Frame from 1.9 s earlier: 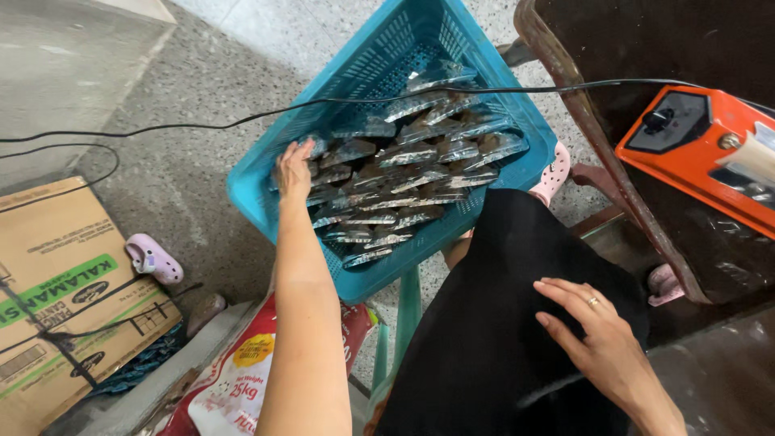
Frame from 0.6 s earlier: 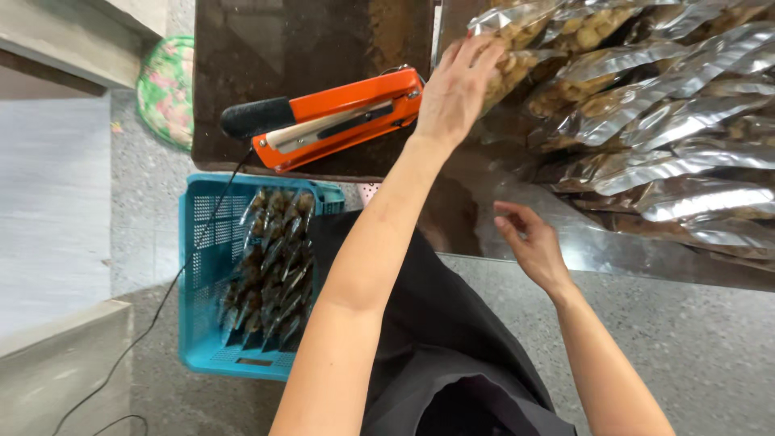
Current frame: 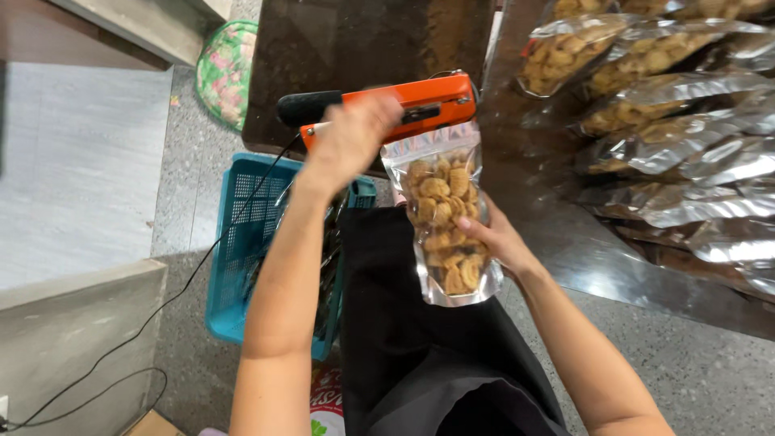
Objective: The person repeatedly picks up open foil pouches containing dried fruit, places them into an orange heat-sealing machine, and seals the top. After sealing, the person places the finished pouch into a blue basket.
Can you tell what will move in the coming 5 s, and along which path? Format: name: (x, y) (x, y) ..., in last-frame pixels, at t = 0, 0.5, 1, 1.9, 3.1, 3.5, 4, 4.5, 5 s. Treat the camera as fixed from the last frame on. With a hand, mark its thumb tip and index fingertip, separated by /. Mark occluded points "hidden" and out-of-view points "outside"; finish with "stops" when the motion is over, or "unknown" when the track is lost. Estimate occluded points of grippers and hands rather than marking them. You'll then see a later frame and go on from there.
foil pouch of dried fruit: (443, 216) (376, 193) (376, 192) (373, 189) (373, 191) (369, 217) (256, 232) (252, 238) (284, 255)
left hand: (393, 112)/(390, 102) (335, 69)/(326, 75) (328, 80)/(328, 96) (332, 77)/(335, 93) (332, 79)/(334, 91) (332, 96)/(324, 74) (230, 259)/(230, 235) (245, 251)/(240, 239) (267, 252)/(266, 247)
right hand: (458, 220)/(461, 186) (380, 177)/(377, 171) (380, 172)/(379, 164) (378, 169)/(382, 164) (374, 175)/(380, 165) (370, 222)/(381, 191) (291, 239)/(268, 203) (363, 237)/(360, 215) (386, 225)/(385, 205)

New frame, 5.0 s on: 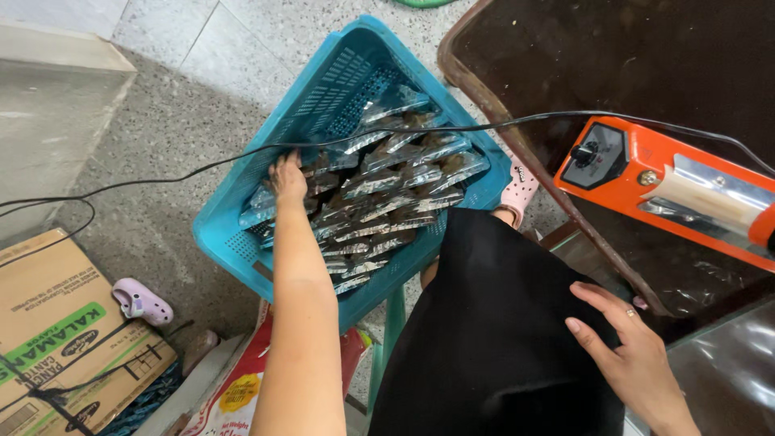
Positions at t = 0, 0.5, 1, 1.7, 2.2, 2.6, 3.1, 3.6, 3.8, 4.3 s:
orange heat sealer with black handle: (708, 200) (708, 200) (708, 200) (708, 200) (753, 196) (735, 185) (720, 179) (695, 166) (693, 164) (701, 168)
foil pouch of dried fruit: hidden hidden outside (704, 387) (631, 300) (640, 300) (638, 304) stops
left hand: (298, 159)/(298, 147) (392, 195)/(391, 200) outside outside outside outside/(723, 85) (745, 62)/(688, 73) (690, 62)/(650, 74) (680, 63)/(647, 68) (679, 63)/(643, 70)
right hand: (571, 324)/(577, 285) (680, 345)/(677, 323) outside outside/(761, 384) (710, 341)/(668, 295) (737, 339)/(684, 293) (727, 340)/(681, 296) (724, 338)/(673, 292) stops

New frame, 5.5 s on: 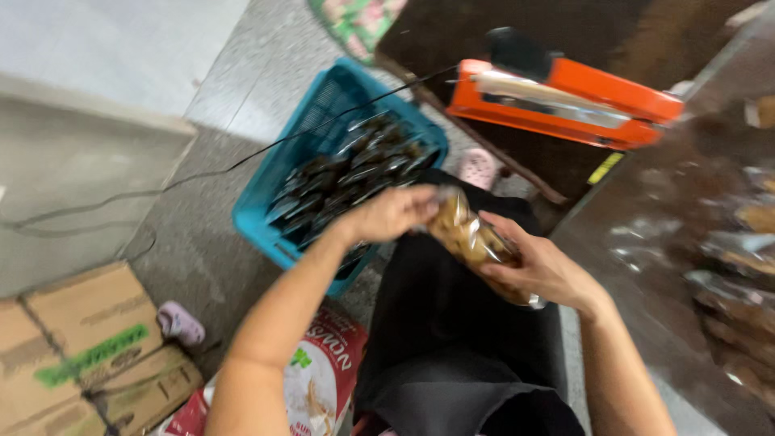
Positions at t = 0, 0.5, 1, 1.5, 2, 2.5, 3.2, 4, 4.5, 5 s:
foil pouch of dried fruit: (475, 240) (368, 168) (335, 140) (332, 156) hidden hidden hidden hidden hidden hidden
foil pouch of dried fruit: outside outside outside outside outside outside (569, 201) (518, 163) stops
left hand: (438, 211)/(450, 202) (322, 208)/(324, 187) (322, 157)/(331, 141) (326, 162)/(315, 137) (514, 164)/(510, 177) outside (619, 74)/(609, 63) (538, 7)/(522, 19) (525, 11)/(510, 27) (523, 18)/(513, 31)
right hand: (488, 271)/(486, 216) (427, 194)/(421, 160) (470, 209)/(467, 187) (497, 208)/(499, 190) (705, 195)/(739, 177) (650, 253)/(672, 228) (590, 220)/(598, 186) (541, 145)/(534, 138) stops

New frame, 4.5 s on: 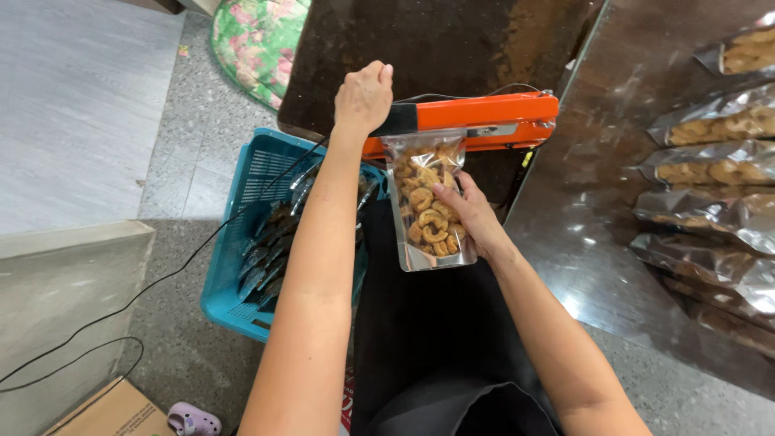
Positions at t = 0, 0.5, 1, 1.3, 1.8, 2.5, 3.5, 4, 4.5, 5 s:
foil pouch of dried fruit: (430, 202) (429, 205) (426, 204) (426, 204) (427, 203) (408, 291) (269, 174) (285, 195) (274, 196) (274, 196)
foil pouch of dried fruit: hidden hidden hidden hidden hidden hidden (295, 157) (295, 157) (294, 157) (317, 170)
left hand: (387, 67)/(383, 81) (390, 71)/(389, 81) (390, 73)/(391, 82) (391, 72)/(391, 81) (392, 72)/(392, 81) (371, 278)/(383, 251) (257, 199)/(248, 189) (284, 197)/(285, 190) (308, 167)/(308, 151) (318, 182)/(322, 173)

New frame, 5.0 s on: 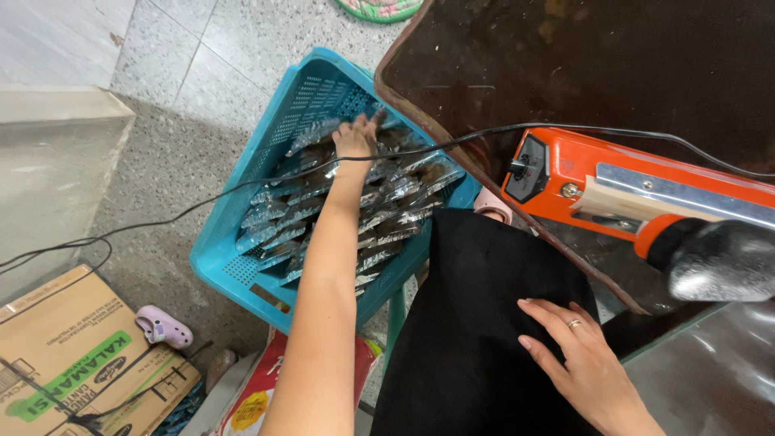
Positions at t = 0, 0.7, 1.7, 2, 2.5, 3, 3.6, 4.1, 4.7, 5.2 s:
orange heat sealer with black handle: (660, 208) (660, 208) (660, 208) (660, 208) (713, 171) (685, 158) (667, 148) (668, 139) (681, 144) (680, 144)
foil pouch of dried fruit: hidden hidden outside (718, 425) (671, 355) (666, 352) (663, 355) (658, 357) (656, 348) (657, 350)
left hand: (369, 131)/(377, 119) (438, 169)/(433, 176) outside outside outside (728, 43)/(677, 42) (656, 32)/(624, 39) (627, 26)/(618, 26) (637, 27)/(629, 27) (633, 30)/(624, 30)
right hand: (523, 342)/(524, 300) (773, 420)/outside outside outside/(737, 382) (741, 384)/(688, 305) (736, 379)/(682, 303) (720, 381)/(684, 315) (712, 378)/(682, 320) (714, 370)/(678, 313) (717, 373)/(679, 313)

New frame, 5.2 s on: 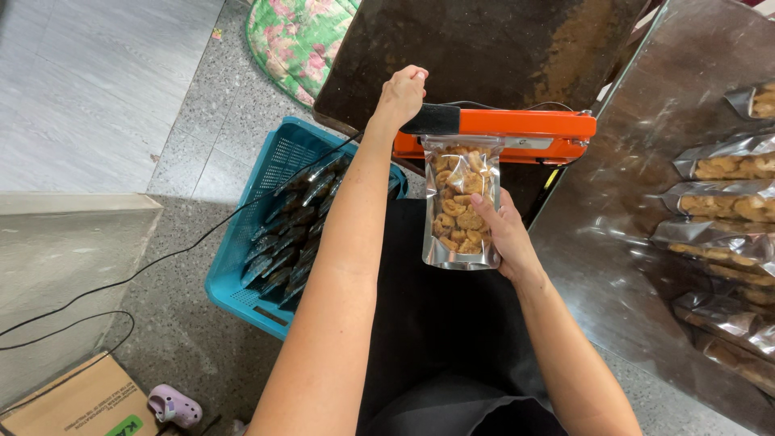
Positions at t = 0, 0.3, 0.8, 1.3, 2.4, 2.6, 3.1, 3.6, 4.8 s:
orange heat sealer with black handle: (484, 125) (488, 125) (497, 111) (497, 111) (497, 111) (497, 111) (497, 111) (497, 111) (486, 108)
foil pouch of dried fruit: (461, 203) (462, 205) (446, 257) (332, 227) (314, 165) hidden hidden hidden hidden
foil pouch of dried fruit: hidden hidden hidden hidden hidden hidden outside (687, 278) (470, 180)
left hand: (419, 72)/(424, 76) (438, 57)/(431, 62) (371, 198)/(369, 178) (311, 259)/(317, 257) (302, 163)/(293, 164) (356, 173)/(360, 177) (760, 326)/outside (665, 231)/(657, 226) (456, 39)/(442, 49)
right hand: (477, 196)/(473, 187) (478, 202)/(472, 192) (472, 295)/(476, 230) (364, 225)/(336, 209) (466, 230)/(467, 208) (525, 231)/(529, 215) (685, 339)/(700, 328) (679, 315)/(699, 294) (485, 161)/(481, 158)

